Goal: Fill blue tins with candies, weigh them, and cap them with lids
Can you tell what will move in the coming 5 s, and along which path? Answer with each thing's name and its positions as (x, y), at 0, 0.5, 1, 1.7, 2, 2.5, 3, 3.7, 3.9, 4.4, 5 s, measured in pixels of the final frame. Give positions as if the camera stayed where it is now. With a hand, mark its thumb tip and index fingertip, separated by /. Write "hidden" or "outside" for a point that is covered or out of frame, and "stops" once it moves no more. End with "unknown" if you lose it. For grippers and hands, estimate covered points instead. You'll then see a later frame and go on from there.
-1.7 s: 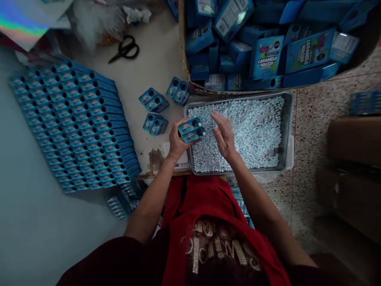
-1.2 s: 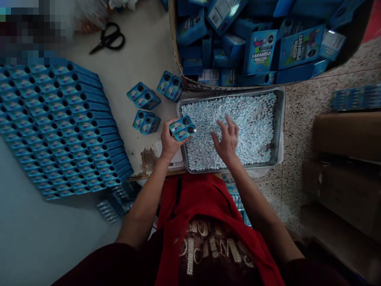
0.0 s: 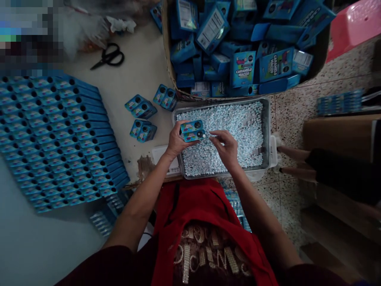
pair of blue candy tins: (192, 131) (142, 101) (126, 90) stops
pair of blue candy tins: hidden hidden hidden (193, 55) (209, 71) (198, 127) (199, 149) (193, 134) (204, 133) (209, 134) (206, 137)
left hand: (202, 144)/(188, 124) (160, 113)/(132, 93) (136, 100)/(108, 78) (189, 61)/(185, 34) (200, 85)/(192, 47) (204, 144)/(204, 116) (205, 156)/(197, 141) (192, 144)/(191, 132) (201, 141)/(202, 130) (216, 148)/(208, 128) (215, 148)/(207, 130)
right hand: (210, 136)/(208, 135) (202, 124)/(207, 132) (206, 89)/(205, 92) (196, 66)/(200, 65) (205, 88)/(215, 75) (210, 134)/(206, 122) (203, 148)/(205, 144) (220, 127)/(217, 123) (221, 123)/(219, 120) (251, 127)/(238, 129) (257, 127)/(233, 132)

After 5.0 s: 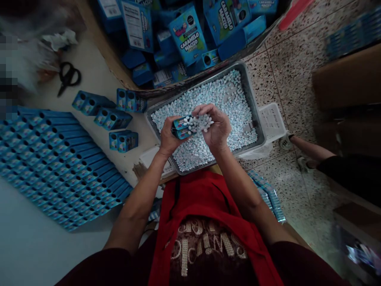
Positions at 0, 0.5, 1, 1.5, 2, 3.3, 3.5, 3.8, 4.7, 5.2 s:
pair of blue candy tins: (183, 128) (178, 125) (191, 126) (183, 123) (187, 131) (165, 134) (142, 126) (74, 67) (95, 80) (95, 80)
pair of blue candy tins: hidden hidden hidden hidden hidden hidden hidden hidden (140, 38) (130, 43)
left hand: (195, 138)/(182, 120) (183, 134)/(174, 118) (189, 134)/(192, 120) (195, 137)/(183, 118) (194, 138)/(184, 122) (171, 150)/(159, 125) (148, 141)/(133, 115) (92, 95)/(66, 59) (100, 43)/(85, 1) (91, 24)/(91, 18)
right hand: (217, 102)/(199, 116) (215, 132)/(205, 129) (207, 117)/(203, 115) (230, 109)/(218, 111) (208, 111)/(194, 121) (207, 123)/(203, 126) (205, 127)/(206, 129) (193, 112)/(193, 112) (151, 48)/(146, 31) (151, 61)/(165, 49)

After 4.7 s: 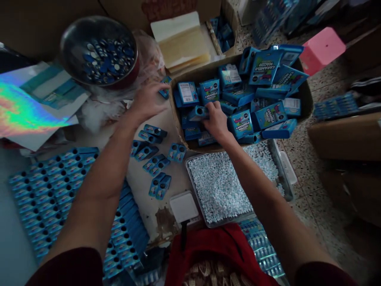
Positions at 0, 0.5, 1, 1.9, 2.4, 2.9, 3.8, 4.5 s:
pair of blue candy tins: (198, 113) (209, 130) (227, 163) (223, 180) (223, 205) (201, 185) (225, 181) (218, 186)
left hand: (173, 116)/(169, 91) (187, 118)/(181, 110) (202, 157)/(207, 160) (216, 177)/(211, 166) (222, 228)/(217, 191) (207, 195)/(192, 178) (230, 195)/(220, 176) (224, 191)/(216, 177)
right hand: (203, 118)/(203, 109) (228, 147)/(234, 137) (242, 176)/(248, 164) (229, 188)/(230, 163) (224, 224)/(218, 189) (227, 170)/(218, 158) (251, 165)/(235, 165) (271, 180)/(251, 182)

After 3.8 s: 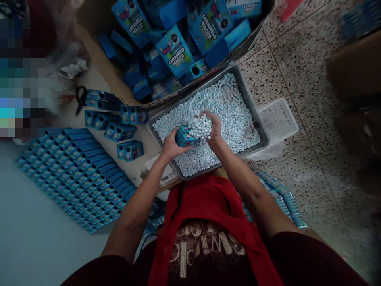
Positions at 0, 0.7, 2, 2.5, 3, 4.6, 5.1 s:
pair of blue candy tins: (186, 135) (182, 142) (184, 136) (185, 139) (181, 134) (176, 133) (182, 134)
left hand: (192, 147)/(181, 131) (191, 147)/(178, 133) (191, 147)/(184, 128) (190, 147)/(181, 130) (189, 144)/(179, 128) (187, 142)/(177, 124) (189, 141)/(181, 126)
right hand: (206, 110)/(197, 117) (198, 111)/(191, 125) (217, 120)/(210, 123) (212, 121)/(193, 121) (189, 140)/(183, 130) (206, 107)/(199, 119) (208, 107)/(204, 116)

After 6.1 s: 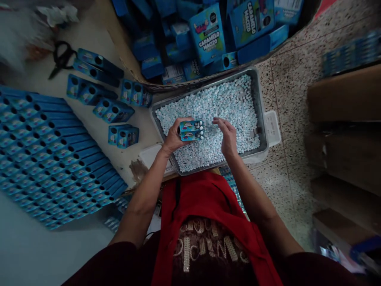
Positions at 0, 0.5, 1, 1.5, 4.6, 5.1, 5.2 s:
pair of blue candy tins: (191, 130) (163, 124) (81, 124) (86, 118) stops
pair of blue candy tins: hidden hidden (206, 34) (212, 34) (165, 157) (178, 144) (179, 148)
left hand: (198, 143)/(191, 121) (174, 135)/(159, 117) (96, 118)/(64, 123) (82, 63)/(70, 60) (171, 172)/(166, 149) (177, 154)/(174, 142) (177, 156)/(175, 145)
right hand: (219, 120)/(214, 124) (202, 124)/(205, 125) (209, 109)/(216, 103) (195, 48)/(218, 39) (187, 142)/(184, 143) (192, 122)/(184, 116) (197, 123)/(190, 116)

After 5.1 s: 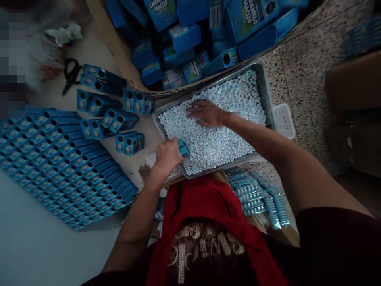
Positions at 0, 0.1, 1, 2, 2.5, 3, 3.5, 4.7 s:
pair of blue candy tins: (182, 148) (184, 151) (197, 138) (193, 132) (185, 127) (205, 131) (198, 141) (191, 137)
left hand: (182, 158)/(179, 146) (182, 160)/(179, 148) (212, 146)/(195, 130) (204, 139)/(189, 122) (189, 137)/(182, 120) (198, 138)/(202, 128) (203, 151)/(192, 130) (200, 150)/(189, 129)
right hand: (194, 125)/(187, 119) (200, 125)/(193, 118) (230, 102)/(213, 110) (230, 107)/(210, 118) (229, 139)/(216, 130) (213, 123)/(213, 120) (241, 112)/(228, 112) (217, 129)/(217, 128)

